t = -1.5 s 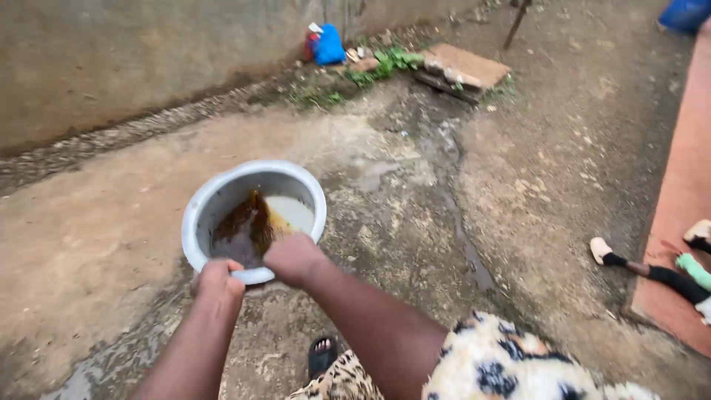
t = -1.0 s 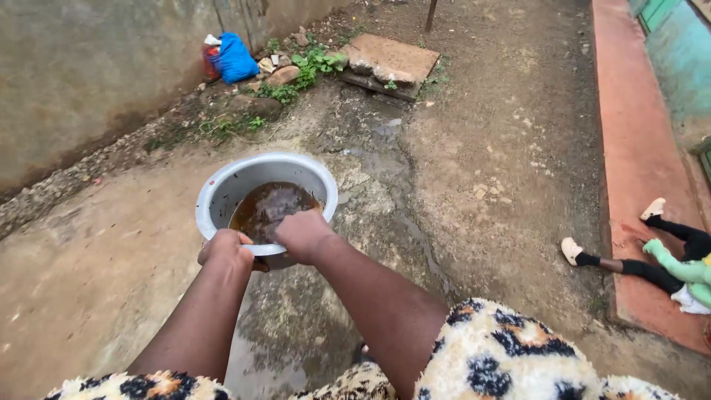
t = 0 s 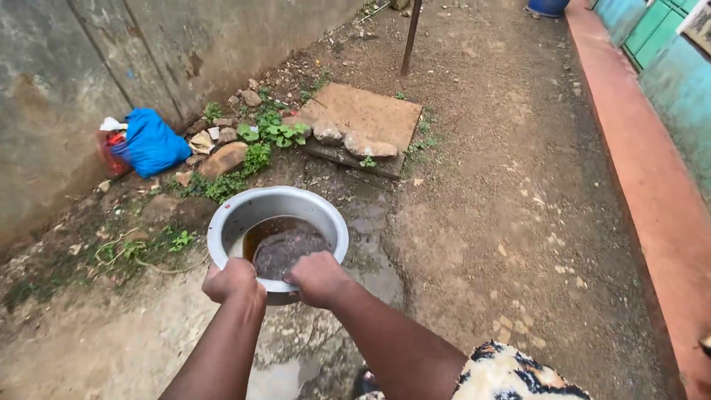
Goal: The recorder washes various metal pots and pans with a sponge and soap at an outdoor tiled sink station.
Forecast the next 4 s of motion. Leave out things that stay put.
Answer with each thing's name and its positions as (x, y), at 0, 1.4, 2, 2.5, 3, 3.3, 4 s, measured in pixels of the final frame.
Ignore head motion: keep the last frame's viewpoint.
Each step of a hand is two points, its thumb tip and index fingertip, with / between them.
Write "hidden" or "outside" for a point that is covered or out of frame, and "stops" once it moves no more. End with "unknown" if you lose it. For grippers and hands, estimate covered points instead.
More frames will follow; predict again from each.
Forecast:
aluminium pot with burnt bottom: (278, 241) (349, 282) (346, 283) (335, 285) (332, 295) (326, 284) (325, 287)
left hand: (242, 273)/(233, 263) (329, 285)/(311, 259) (328, 296)/(334, 298) (327, 287)/(328, 291) (319, 298)/(321, 302) (316, 276)/(317, 281) (323, 283)/(323, 287)
right hand: (306, 288)/(298, 288) (369, 311)/(362, 311) (362, 303)/(356, 300) (346, 298)/(347, 293) (343, 302)/(343, 300) (339, 290)/(336, 287) (342, 293)/(342, 291)

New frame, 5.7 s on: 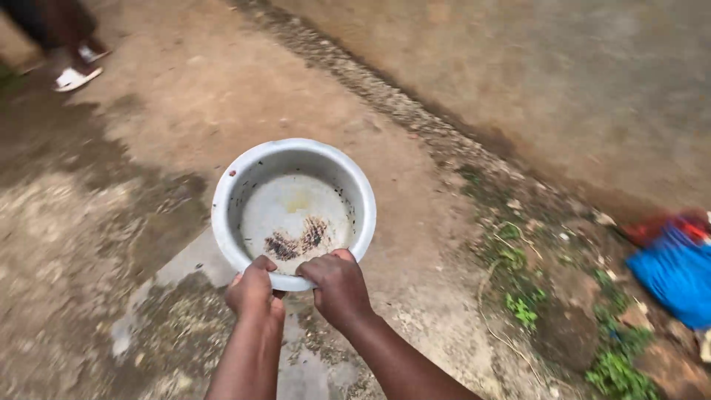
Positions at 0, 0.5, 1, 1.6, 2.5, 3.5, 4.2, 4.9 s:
aluminium pot with burnt bottom: (294, 213) (106, 308) outside outside hidden hidden hidden hidden
left hand: (270, 261)/(261, 263) (155, 371)/(141, 381) outside outside outside unknown
right hand: (314, 279)/(302, 277) (222, 305)/(202, 303) outside outside unknown

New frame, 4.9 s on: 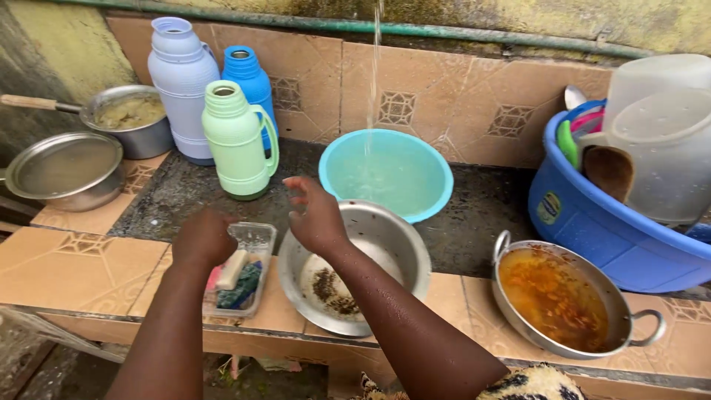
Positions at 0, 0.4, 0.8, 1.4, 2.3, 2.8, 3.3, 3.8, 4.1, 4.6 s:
white soap bar: (232, 269) (232, 269) (232, 269) (232, 269) (242, 277) (245, 282) (242, 214) (299, 175) (352, 122) (381, 127)
green scouring pad: (240, 287) (240, 287) (240, 287) (237, 248) (252, 219) (247, 221) (292, 209) (364, 194) (388, 148) (380, 122)
left hand: (224, 240)/(241, 220) (224, 264)/(229, 255) (232, 241)/(230, 242) (225, 237)/(226, 237) (254, 253)/(240, 248) (256, 262)/(244, 238) (235, 204)/(246, 196) (308, 164)/(317, 162) (368, 125)/(367, 115) (389, 135)/(370, 120)
right hand: (292, 215)/(286, 193) (255, 276)/(256, 262) (269, 271)/(267, 268) (245, 250)/(250, 245) (259, 210)/(267, 218) (254, 214)/(263, 224) (323, 194)/(301, 198) (380, 177)/(370, 176) (407, 138)/(389, 137) (392, 130)/(365, 119)

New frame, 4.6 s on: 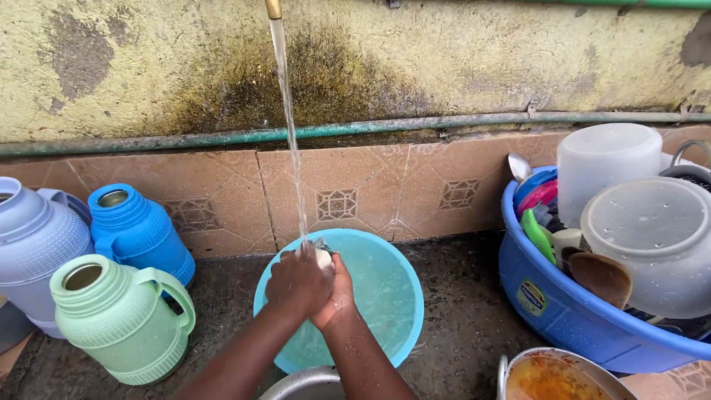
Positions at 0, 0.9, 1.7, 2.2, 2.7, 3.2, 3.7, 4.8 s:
white soap bar: (321, 259) (317, 392) outside outside outside outside outside outside
green scouring pad: (318, 246) (331, 353) (320, 399) outside (322, 396) (322, 387) outside (315, 394)
left hand: (333, 266)/(305, 246) (324, 331)/(303, 323) (323, 371)/(294, 353) (321, 393)/(295, 371) (317, 398)/(286, 359) outside/(277, 353) (280, 389)/(281, 348) (315, 352)/(278, 312)
right hand: (334, 251)/(298, 247) (344, 327)/(295, 327) (335, 362)/(303, 356) (332, 375)/(295, 364) (335, 375)/(295, 359) (367, 358)/(318, 350) (368, 353)/(317, 354) (372, 349)/(312, 341)

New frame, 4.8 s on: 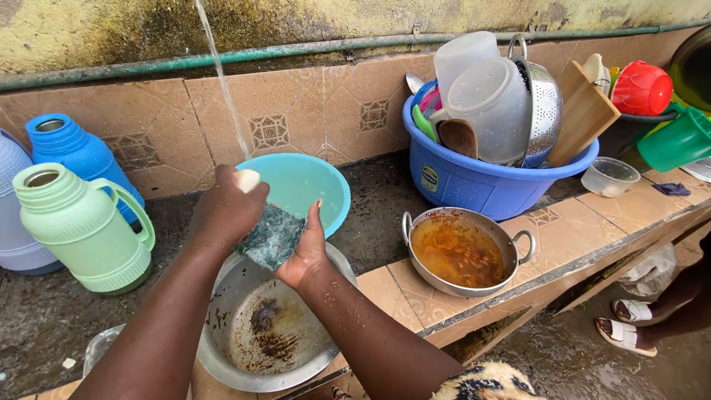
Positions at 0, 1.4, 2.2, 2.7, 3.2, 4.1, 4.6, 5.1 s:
white soap bar: (247, 181) (256, 200) (226, 216) (263, 185) (284, 194) (299, 224) (223, 235) (256, 228)
green scouring pad: (272, 237) (284, 219) (275, 227) (264, 230) (293, 223) (261, 223) (281, 241) (289, 250)
left hand: (264, 188)/(231, 171) (267, 194)/(236, 190) (231, 186)/(238, 206) (272, 206)/(270, 170) (304, 192)/(273, 183) (313, 217)/(286, 209) (229, 210)/(227, 218) (280, 248)/(270, 213)
right hand: (311, 197)/(264, 201) (312, 201)/(272, 199) (315, 203)/(286, 208) (320, 178)/(273, 206) (301, 189)/(266, 191) (298, 205)/(264, 209) (310, 224)/(275, 224) (328, 212)/(271, 211)

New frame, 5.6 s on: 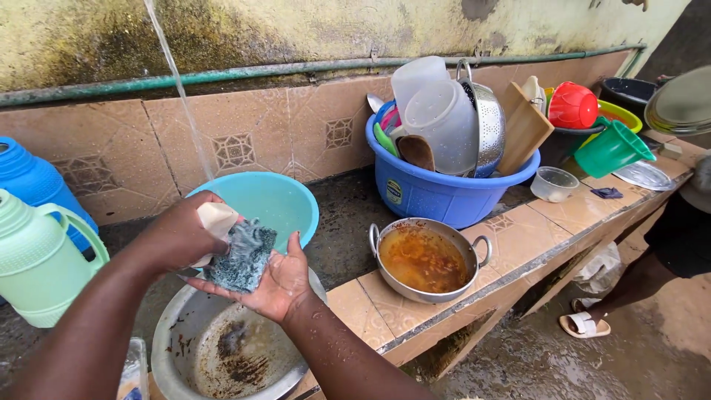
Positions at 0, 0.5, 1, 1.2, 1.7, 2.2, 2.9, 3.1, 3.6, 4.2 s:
white soap bar: (217, 221) (190, 174) (141, 179) (244, 213) (243, 241) (208, 230) (243, 256) (176, 256) outside hidden
green scouring pad: (239, 257) (230, 229) (208, 256) (239, 267) (239, 268) (240, 269) (217, 242) (211, 289) (93, 384) (134, 309)
left hand: (229, 250)/(233, 217) (210, 207)/(194, 170) (161, 209)/(130, 176) (239, 237)/(223, 201) (265, 241)/(228, 221) (224, 223)/(195, 225) (262, 254)/(229, 237) (190, 247)/(159, 254) outside/(55, 399) (137, 303)/(147, 283)
right hand: (303, 229)/(229, 223) (260, 235)/(237, 228) (247, 245)/(238, 243) (254, 240)/(230, 242) (264, 235)/(230, 233) (252, 242)/(221, 244) (253, 240)/(218, 243) (223, 258)/(193, 263) (97, 348)/(73, 369) (166, 290)/(136, 292)

